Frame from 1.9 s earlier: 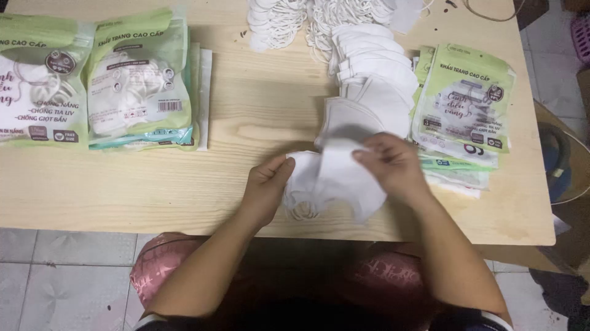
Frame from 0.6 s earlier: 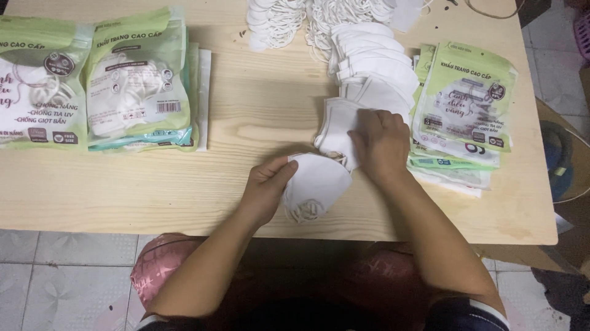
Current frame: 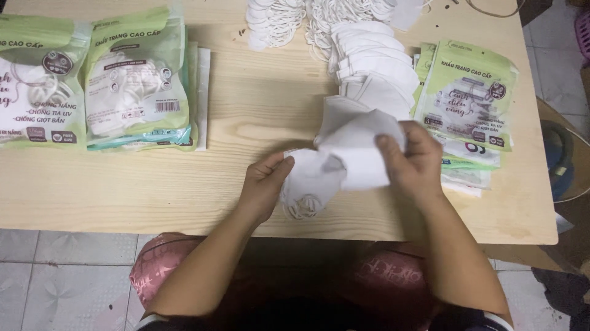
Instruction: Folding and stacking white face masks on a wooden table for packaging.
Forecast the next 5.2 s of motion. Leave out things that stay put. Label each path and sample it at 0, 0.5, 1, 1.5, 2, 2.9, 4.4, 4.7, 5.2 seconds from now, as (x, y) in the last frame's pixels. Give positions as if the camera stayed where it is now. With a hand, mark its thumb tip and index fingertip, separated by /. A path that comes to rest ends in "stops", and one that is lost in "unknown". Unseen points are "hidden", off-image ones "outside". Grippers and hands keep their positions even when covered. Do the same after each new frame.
white face mask: (361, 152) (322, 186) (323, 186) (317, 181) (317, 181) (315, 182) hidden hidden hidden
white face mask: hidden (350, 123) (350, 123) (350, 123) (348, 124) (351, 125) (321, 185) stops
right hand: (382, 137)/(385, 135) (324, 168)/(327, 178) (323, 166)/(326, 177) (354, 132)/(363, 118) (357, 131)/(363, 118) (373, 128)/(370, 120) (322, 164)/(326, 173) (321, 166)/(321, 170) (356, 137)/(369, 110)

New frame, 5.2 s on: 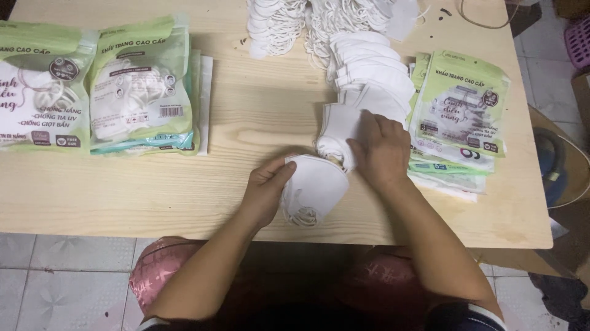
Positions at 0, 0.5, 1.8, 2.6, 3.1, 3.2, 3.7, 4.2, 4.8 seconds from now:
white face mask: (347, 129) (349, 135) (319, 184) (317, 186) hidden hidden hidden hidden hidden
white face mask: hidden hidden (345, 124) (346, 131) (353, 160) (342, 177) (323, 183) (317, 186) (325, 184)
left hand: (293, 164)/(296, 153) (291, 163)/(296, 154) (293, 166)/(298, 154) (294, 166)/(299, 155) (292, 165)/(296, 152) (292, 163)/(295, 152) (291, 163)/(297, 156) (295, 171)/(300, 155) (301, 178)/(310, 169)
right hand: (354, 141)/(367, 115) (376, 130)/(375, 128) (349, 142)/(350, 138) (360, 136)/(364, 131) (366, 151)/(364, 147) (350, 164)/(346, 161) (331, 169)/(333, 171) (324, 182)/(324, 154) (357, 133)/(372, 117)

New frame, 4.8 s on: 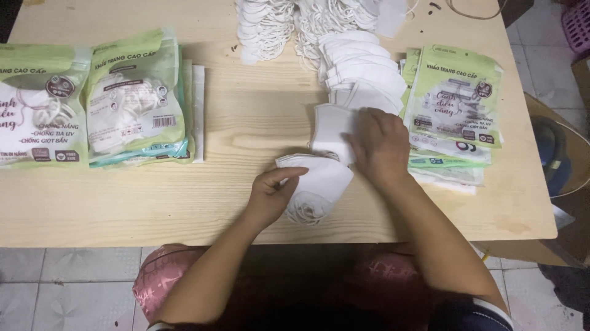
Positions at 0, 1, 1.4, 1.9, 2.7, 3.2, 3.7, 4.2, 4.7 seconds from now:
stack of white face masks: (316, 186) (300, 180) (307, 180) (310, 179) (301, 180) (307, 181) stops
white face mask: (339, 130) (327, 173) (314, 184) (313, 179) hidden hidden hidden hidden hidden
white face mask: hidden (342, 125) (342, 125) (339, 129) (349, 154) (319, 180) (316, 182) (315, 176) (312, 176)
left hand: (295, 179)/(304, 170) (285, 162)/(295, 160) (285, 164)/(293, 162) (280, 162)/(288, 161) (282, 162)/(289, 160) (284, 165)/(291, 162) (287, 168)/(292, 161) (281, 165)/(288, 160) (278, 159)/(287, 155)
right hand: (348, 131)/(362, 114) (344, 157)/(346, 153) (327, 167)/(327, 163) (352, 138)/(361, 116) (381, 136)/(379, 133) (337, 161)/(336, 159) (330, 164)/(329, 162) (350, 143)/(361, 119) (362, 129)/(364, 126)

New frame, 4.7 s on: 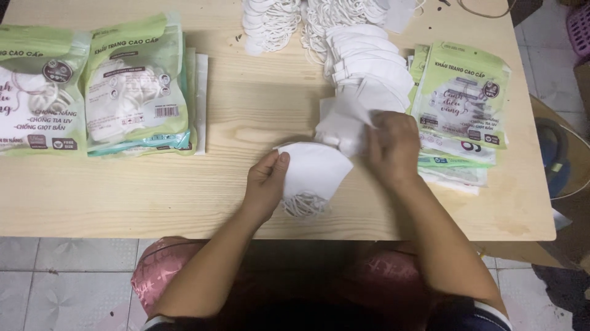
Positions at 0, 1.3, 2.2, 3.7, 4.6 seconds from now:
white face mask: (347, 123) (320, 177) hidden hidden hidden
white face mask: hidden (343, 121) (361, 139) (320, 175) hidden
white face mask: hidden hidden hidden (361, 118) (333, 179)
right hand: (369, 126)/(372, 123) (358, 136)/(359, 129) (397, 124)/(399, 120) (381, 124)/(398, 103) (344, 155)/(345, 149)

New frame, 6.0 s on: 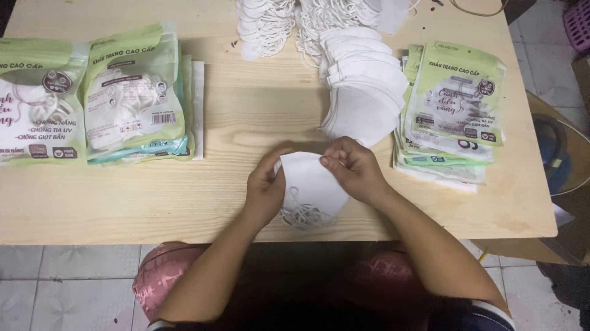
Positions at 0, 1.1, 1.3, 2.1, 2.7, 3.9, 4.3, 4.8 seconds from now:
stack of white face masks: (311, 188) (317, 179) (322, 176) (325, 173) (324, 173) (317, 170) (309, 173) (318, 174)
white face mask: (313, 186) (320, 175) (325, 171) hidden hidden hidden hidden hidden
white face mask: (361, 115) (355, 118) (358, 115) (327, 175) (327, 178) (319, 168) hidden hidden
white face mask: hidden hidden hidden (360, 111) (360, 111) (358, 115) (335, 162) (322, 174)
left hand: (287, 164)/(291, 151) (293, 154)/(300, 149) (299, 151)/(305, 147) (285, 155)/(301, 157) (288, 162)/(304, 164) (281, 152)/(294, 151) (287, 151)/(301, 148) (287, 152)/(302, 148)
right hand: (325, 159)/(327, 154) (368, 122)/(376, 112) (381, 116)/(386, 108) (340, 155)/(342, 151) (339, 160)/(341, 158) (391, 113)/(395, 112) (351, 144)/(355, 136) (339, 152)/(341, 147)

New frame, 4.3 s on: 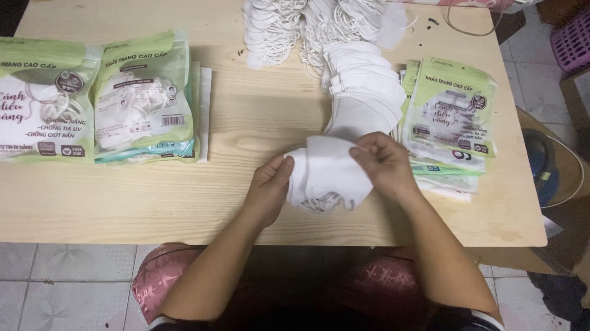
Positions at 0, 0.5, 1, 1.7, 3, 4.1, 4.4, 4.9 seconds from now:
white face mask: (337, 169) (325, 180) (324, 178) (323, 176) hidden hidden hidden hidden
white face mask: hidden (358, 119) (358, 119) (355, 125) (330, 175) (322, 177) (321, 176) hidden
white face mask: hidden hidden hidden hidden (358, 121) (353, 125) (351, 127) (350, 149)
right hand: (353, 152)/(357, 144) (341, 159)/(343, 155) (349, 144)/(352, 141) (368, 135)/(378, 118) (341, 160)/(343, 162) (365, 132)/(380, 115) (372, 125)/(373, 119) (377, 130)/(377, 125)

